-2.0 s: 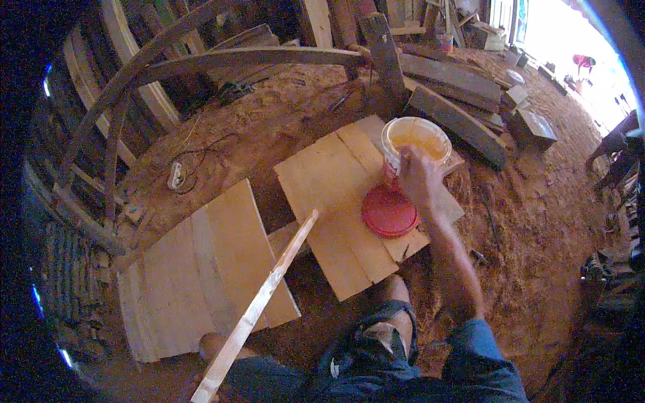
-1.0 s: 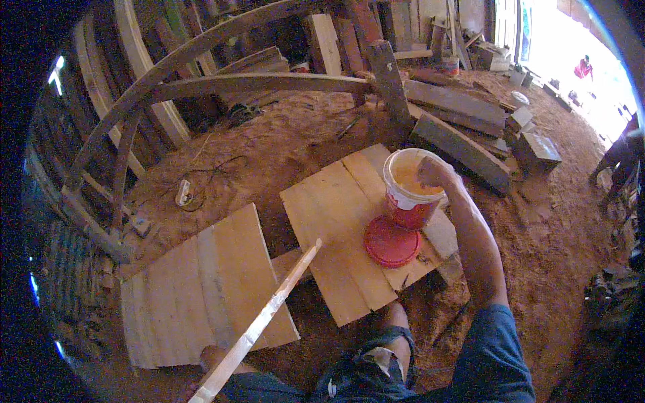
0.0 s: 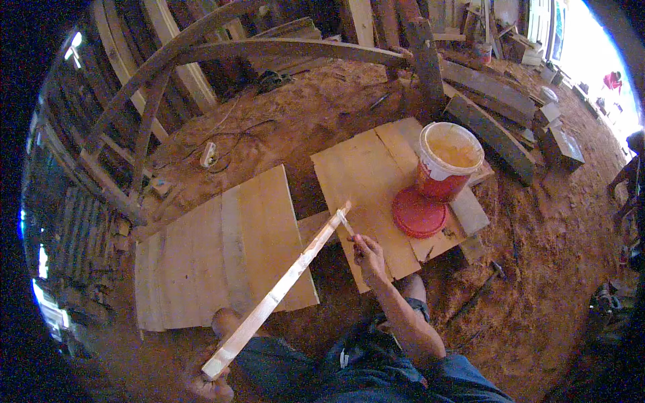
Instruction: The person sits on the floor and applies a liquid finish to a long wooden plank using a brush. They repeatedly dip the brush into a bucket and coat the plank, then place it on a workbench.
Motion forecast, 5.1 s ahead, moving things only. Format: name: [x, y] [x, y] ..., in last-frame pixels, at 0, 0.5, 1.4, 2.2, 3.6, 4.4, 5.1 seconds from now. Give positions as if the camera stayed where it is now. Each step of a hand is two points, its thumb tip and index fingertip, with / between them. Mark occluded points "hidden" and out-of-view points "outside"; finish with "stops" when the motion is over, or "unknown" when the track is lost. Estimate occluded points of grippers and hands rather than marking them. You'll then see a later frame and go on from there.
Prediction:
thin wooden applicator stick: [347, 225] [346, 232] [324, 252] [313, 262] [347, 207] [349, 206] [327, 251]
left hand: [219, 364]/[208, 346] [213, 368]/[206, 353] [228, 368]/[210, 354] [226, 371]/[206, 355] [206, 367]/[199, 364] [206, 369]/[198, 365] [220, 370]/[208, 356]
right hand: [357, 237]/[350, 241] [356, 243]/[353, 244] [339, 261]/[338, 261] [330, 276]/[332, 275] [358, 213]/[359, 215] [355, 217]/[358, 219] [344, 251]/[347, 257]

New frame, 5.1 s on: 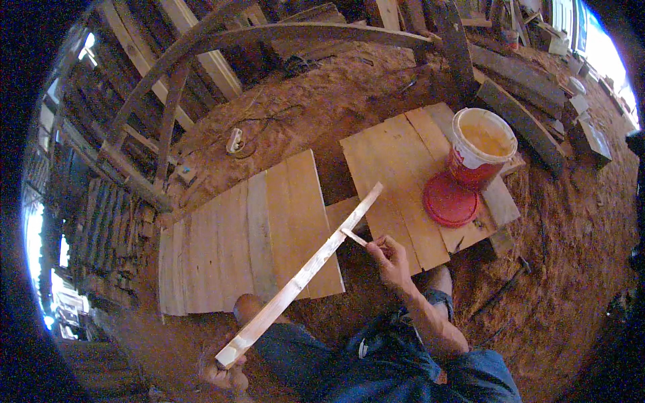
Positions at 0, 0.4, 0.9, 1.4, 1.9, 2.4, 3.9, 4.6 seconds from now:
light wooden plank: [306, 272] [308, 274] [303, 280] [301, 304] [308, 313] [311, 311] [322, 315] [347, 296]
thin wooden applicator stick: [356, 238] [363, 228] [354, 249] [327, 338] [324, 330] [321, 350] [432, 300] [434, 300]
left hand: [239, 357]/[227, 343] [249, 356]/[230, 341] [250, 354]/[235, 342] [268, 363]/[259, 346] [289, 368]/[272, 348] [291, 366]/[273, 348] [299, 373]/[254, 361] [320, 374]/[320, 357]
right hand: [373, 238]/[376, 245] [376, 247]/[375, 239] [369, 266]/[368, 262] [345, 358]/[345, 359] [346, 352]/[341, 348] [344, 374]/[337, 369] [438, 313]/[434, 311] [437, 309]/[438, 307]

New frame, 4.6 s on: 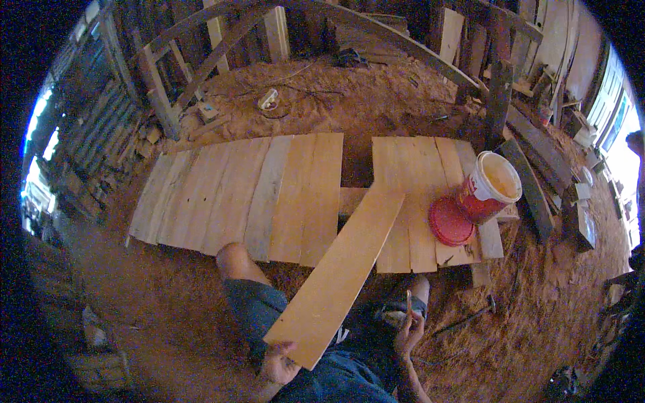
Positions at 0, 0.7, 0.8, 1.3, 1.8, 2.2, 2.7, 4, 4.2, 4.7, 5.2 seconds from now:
light wooden plank: [341, 272] [358, 197] [356, 201] [354, 204] [355, 205] [355, 202] [358, 202] [353, 199] stops
left hand: [290, 343]/[293, 326] [356, 266]/[350, 256] [355, 268]/[349, 257] [356, 270]/[350, 261] [358, 268]/[355, 263] [359, 264]/[355, 261] [359, 265]/[354, 259] [322, 264]/[318, 261] [322, 265]/[319, 262] [321, 264]/[317, 261] [347, 265]/[346, 263]

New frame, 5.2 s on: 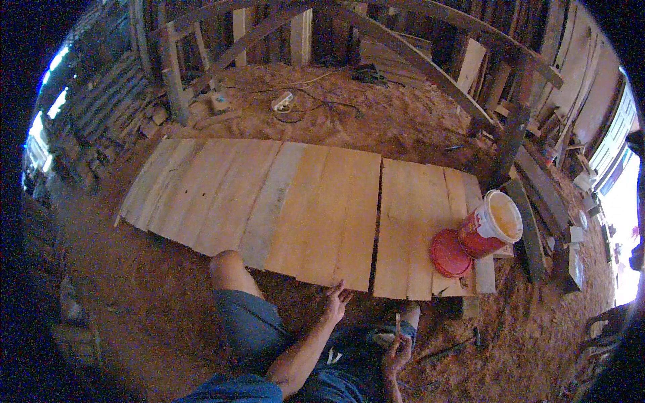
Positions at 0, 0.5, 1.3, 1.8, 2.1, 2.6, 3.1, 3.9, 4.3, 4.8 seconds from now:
thin wooden applicator stick: [398, 326] [410, 329] hidden hidden [480, 222] [512, 216] [455, 238] [447, 243] [434, 261] [436, 256]
light wooden plank with dark knot: [394, 229] [394, 229] [384, 227] [393, 229] [390, 225] [388, 252] [393, 284] [405, 283] stops
left hand: [341, 284]/[340, 281] [344, 286]/[344, 285] [370, 296]/[367, 292] [372, 304]/[366, 300] [359, 315]/[350, 302] [311, 333]/[312, 324] [311, 341]/[309, 336] [323, 337]/[323, 325] stops
right hand: [399, 338]/[398, 337] [411, 336]/[409, 334] [489, 226]/[488, 226] [483, 229]/[484, 229] [487, 224]/[489, 224] [515, 226]/[515, 225] [460, 253]/[462, 247] [456, 256]/[455, 254] [437, 280]/[437, 272] [447, 270]/[445, 267]

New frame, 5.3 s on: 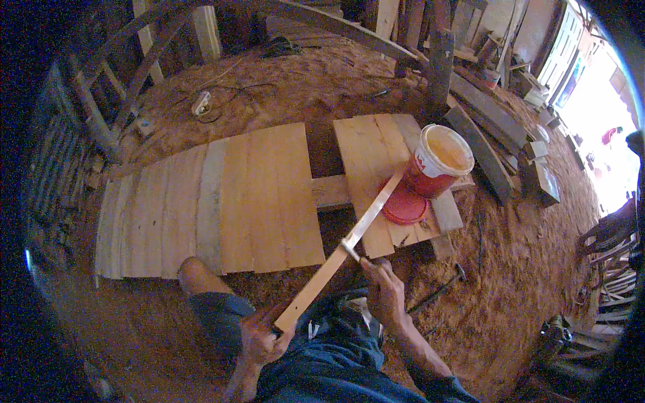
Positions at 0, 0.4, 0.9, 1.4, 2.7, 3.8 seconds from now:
thin wooden applicator stick: [353, 253] [351, 257] [323, 307] [299, 325] [423, 160] [453, 150]
left hand: [291, 323]/[287, 306] [294, 327]/[287, 303] [297, 330]/[290, 302] [297, 329]/[289, 303] [282, 308]/[273, 297] [267, 342]/[256, 339]
right hand: [370, 269]/[368, 261] [373, 272]/[369, 267] [347, 315]/[341, 307] [329, 342]/[318, 332] [429, 162]/[429, 160] [455, 162]/[453, 164]

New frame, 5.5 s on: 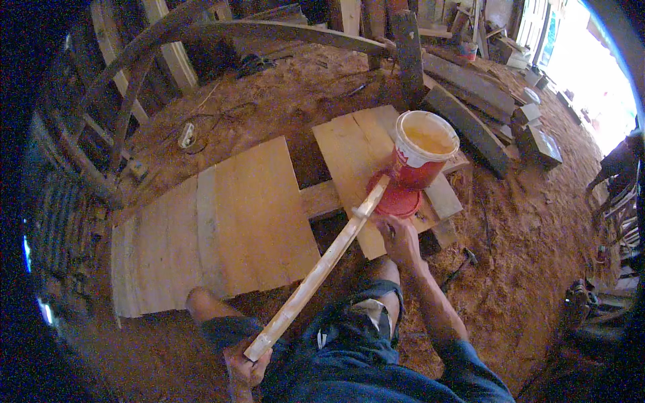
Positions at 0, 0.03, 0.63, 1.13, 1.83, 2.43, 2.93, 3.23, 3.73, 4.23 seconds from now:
thin wooden applicator stick: [365, 216] [362, 221] [385, 187] [383, 194] [381, 199] [392, 182] [358, 230] [355, 233] [329, 276] [314, 291]
light wooden plank with dark knot: [324, 265] [324, 266] [319, 267] [318, 265] [316, 266] [317, 266] [319, 266] [320, 270] [321, 273] [316, 278]
left hand: [268, 351]/[265, 341] [267, 351]/[264, 341] [257, 353]/[249, 345] [248, 355]/[243, 353] [243, 352]/[239, 346] [243, 352]/[238, 350] [254, 356]/[249, 348] [255, 353]/[250, 344] [268, 351]/[262, 340] [270, 352]/[263, 335]
right hand: [381, 226]/[379, 224] [377, 233]/[376, 231] [393, 203]/[393, 195] [394, 203]/[392, 200] [395, 210]/[393, 205] [406, 191]/[403, 187] [377, 240]/[374, 235] [370, 246]/[370, 240] [352, 289]/[344, 282] [335, 311]/[331, 305]

